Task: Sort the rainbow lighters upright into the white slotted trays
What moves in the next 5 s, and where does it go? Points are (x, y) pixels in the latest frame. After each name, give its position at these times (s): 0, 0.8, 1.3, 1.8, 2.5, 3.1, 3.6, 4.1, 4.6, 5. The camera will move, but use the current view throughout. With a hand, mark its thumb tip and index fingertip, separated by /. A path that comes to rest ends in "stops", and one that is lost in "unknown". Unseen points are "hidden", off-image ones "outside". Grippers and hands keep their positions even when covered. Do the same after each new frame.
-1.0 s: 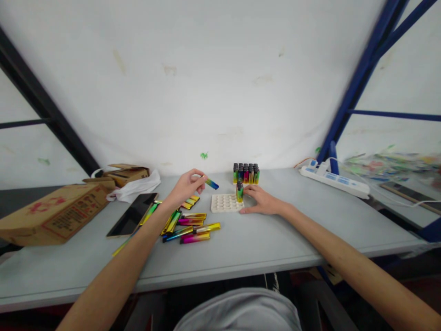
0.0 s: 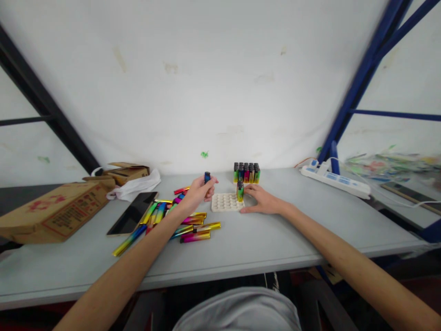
blue-and-gold lighter: (207, 181) (207, 186) (214, 188) (225, 191) (239, 196) stops
magenta-and-gold lighter: (196, 237) (196, 237) (196, 237) (196, 237) (196, 237) (196, 237) (196, 237) (200, 222) (205, 209) (223, 177)
gold lighter: (209, 227) (209, 227) (209, 227) (209, 227) (209, 227) (209, 227) (209, 227) (206, 217) (203, 211) (203, 211)
left hand: (219, 179)/(216, 183) (217, 183)/(209, 193) (226, 187)/(218, 196) unknown

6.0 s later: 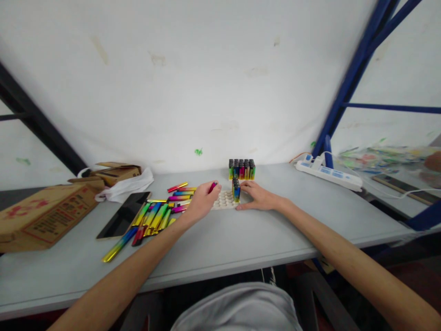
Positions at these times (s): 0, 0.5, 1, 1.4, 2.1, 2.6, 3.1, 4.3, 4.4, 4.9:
magenta-and-gold lighter: (212, 188) (216, 187) (232, 196) (237, 197) stops
gold lighter: (187, 189) (187, 189) (187, 189) (187, 189) (187, 189) (191, 191) (193, 193) (208, 187) stops
left hand: (221, 186)/(215, 195) (226, 185)/(221, 189) (234, 193)/(233, 190) (239, 196)/(241, 193) (240, 198)/(236, 194) (198, 195)/(197, 197) (200, 197)/(196, 194) (212, 177)/(211, 192) (212, 179)/(209, 194) (211, 178)/(212, 192)

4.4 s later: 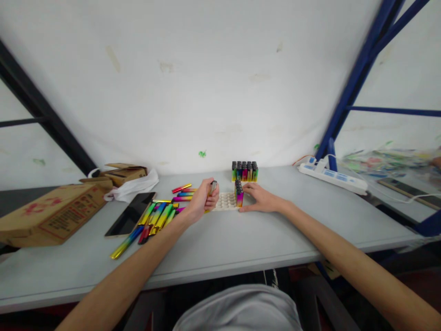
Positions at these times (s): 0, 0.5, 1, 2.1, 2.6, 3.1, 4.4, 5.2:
gold lighter: (212, 188) (213, 188) (229, 189) stops
gold lighter: hidden hidden hidden (200, 211) (204, 198) (212, 177) (210, 187) (231, 194)
left hand: (216, 180)/(212, 195) (215, 179)/(215, 193) (230, 188)/(230, 185) (202, 216)/(201, 211) (211, 197)/(205, 194) (216, 182)/(208, 175) (213, 179)/(216, 188) (231, 193)/(234, 191)

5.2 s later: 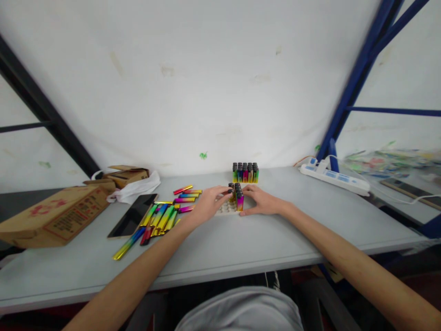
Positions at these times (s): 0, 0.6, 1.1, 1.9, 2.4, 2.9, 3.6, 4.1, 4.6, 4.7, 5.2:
red-and-gold lighter: (183, 189) (183, 189) (184, 188) (210, 186) (208, 183) (208, 185) (222, 201) (230, 196) (233, 197) stops
blue-and-gold lighter: (136, 236) (136, 236) (136, 236) (136, 236) (136, 236) (136, 236) (136, 236) (136, 236) (136, 236) (136, 236) (154, 222)
left hand: (232, 195)/(235, 193) (222, 187)/(223, 181) (182, 190)/(185, 189) (213, 177)/(211, 177) (219, 178)/(213, 190) (219, 183)/(213, 194) (227, 187)/(223, 198) (227, 190)/(230, 191) (231, 196)/(236, 189) (230, 196)/(236, 187) (203, 193)/(205, 188)

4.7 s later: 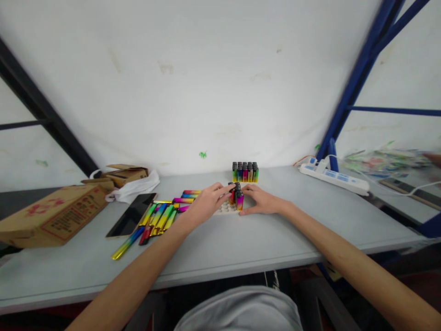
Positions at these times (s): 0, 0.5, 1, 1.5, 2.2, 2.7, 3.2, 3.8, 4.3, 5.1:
blue-and-gold lighter: (135, 235) (152, 222) (166, 211) (177, 203) (208, 181) (208, 193) (221, 191) (234, 200) stops
green-and-gold lighter: hidden hidden hidden hidden hidden hidden (186, 204) (186, 204) (186, 204) (195, 181)
magenta-and-gold lighter: (183, 200) (183, 200) (183, 200) (190, 195) hidden hidden (189, 194) stops
green-and-gold lighter: (147, 214) (151, 210) (155, 206) (162, 197) stops
gold lighter: (162, 202) (163, 200) (163, 199) (172, 192) stops
green-and-gold lighter: (165, 217) (166, 216) (167, 215) hidden hidden hidden hidden (179, 214) stops
left hand: (230, 195)/(235, 187) (202, 193)/(204, 188) (166, 231)/(166, 208) (182, 204)/(179, 202) (213, 177)/(215, 180) (212, 186)/(211, 196) (226, 189)/(226, 191) (235, 200)/(239, 197) (227, 194)/(228, 182) (205, 182)/(201, 182)

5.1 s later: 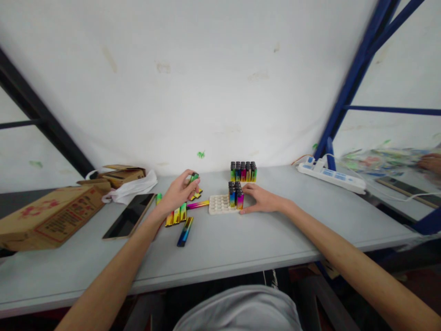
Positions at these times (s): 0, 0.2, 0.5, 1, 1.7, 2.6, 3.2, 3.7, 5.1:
green-and-gold lighter: (192, 181) (201, 184) (205, 191) (206, 194) (228, 201) (233, 201) stops
magenta-and-gold lighter: (186, 194) (186, 194) (186, 194) (186, 194) (186, 194) (186, 194) (187, 193) (189, 177) (209, 195)
left hand: (203, 182)/(199, 182) (211, 181)/(209, 190) (208, 181)/(208, 196) (210, 187)/(209, 197) (231, 201)/(232, 197) (235, 202)/(230, 192) (192, 200)/(188, 185) (196, 176)/(194, 172) (213, 185)/(213, 198)

